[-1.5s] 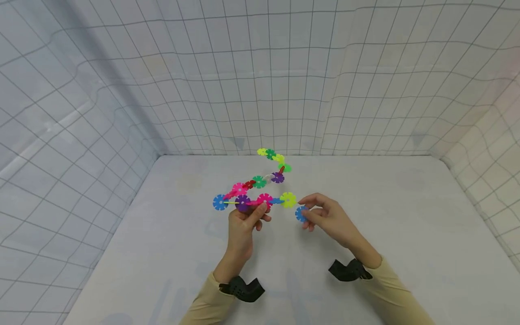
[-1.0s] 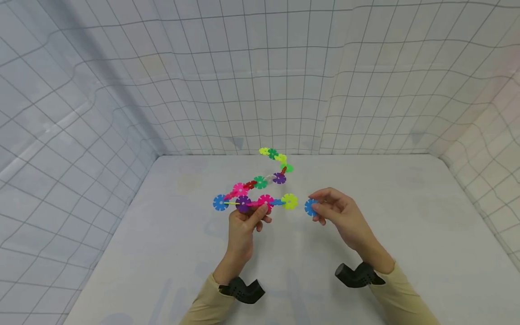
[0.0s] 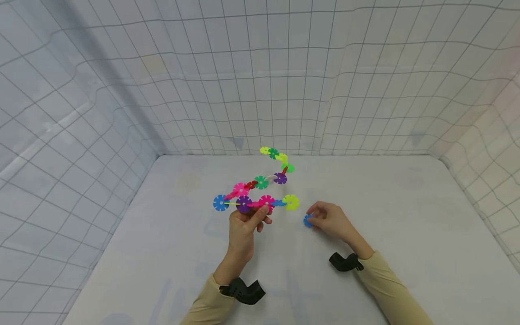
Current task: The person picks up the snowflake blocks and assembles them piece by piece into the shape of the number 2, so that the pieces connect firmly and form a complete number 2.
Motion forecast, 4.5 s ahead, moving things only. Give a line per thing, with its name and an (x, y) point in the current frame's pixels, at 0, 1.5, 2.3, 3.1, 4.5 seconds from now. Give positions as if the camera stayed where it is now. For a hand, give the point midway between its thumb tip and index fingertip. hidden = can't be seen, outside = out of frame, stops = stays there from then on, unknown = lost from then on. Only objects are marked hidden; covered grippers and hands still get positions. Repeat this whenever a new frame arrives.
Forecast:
multicolored snowflake block assembly shaped like a 2: (262, 182) (273, 188) (262, 190) (245, 190) (245, 190)
left hand: (259, 207) (274, 215) (280, 219) (266, 212) (266, 211)
right hand: (300, 218) (297, 210) (287, 218) (302, 219) (302, 220)

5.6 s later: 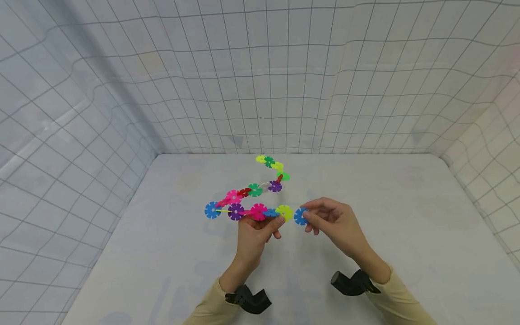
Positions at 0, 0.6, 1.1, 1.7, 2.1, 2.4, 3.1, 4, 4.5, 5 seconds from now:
multicolored snowflake block assembly shaped like a 2: (255, 190) (257, 190) (258, 191) (259, 192) (257, 193) (259, 193) (261, 193) (266, 199) (267, 207) (273, 212)
left hand: (274, 217) (275, 220) (276, 221) (277, 222) (277, 224) (277, 225) (278, 226) (281, 224) (285, 227) (286, 229)
right hand: (296, 213) (298, 221) (297, 227) (297, 226) (297, 226) (297, 228) (295, 229) (293, 224) stops

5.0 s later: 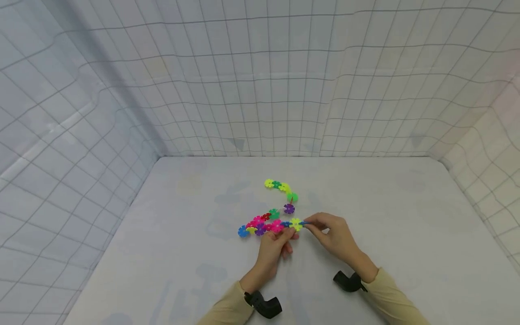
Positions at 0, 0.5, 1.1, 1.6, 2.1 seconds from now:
multicolored snowflake block assembly shaped like a 2: (274, 214) (277, 217) (283, 216) stops
blue snowflake block: (304, 224) (310, 228) (321, 234) (321, 241) (321, 240)
left hand: (287, 231) (290, 246) (256, 235) stops
right hand: (297, 225) (302, 229) (314, 235) (313, 243) (313, 243)

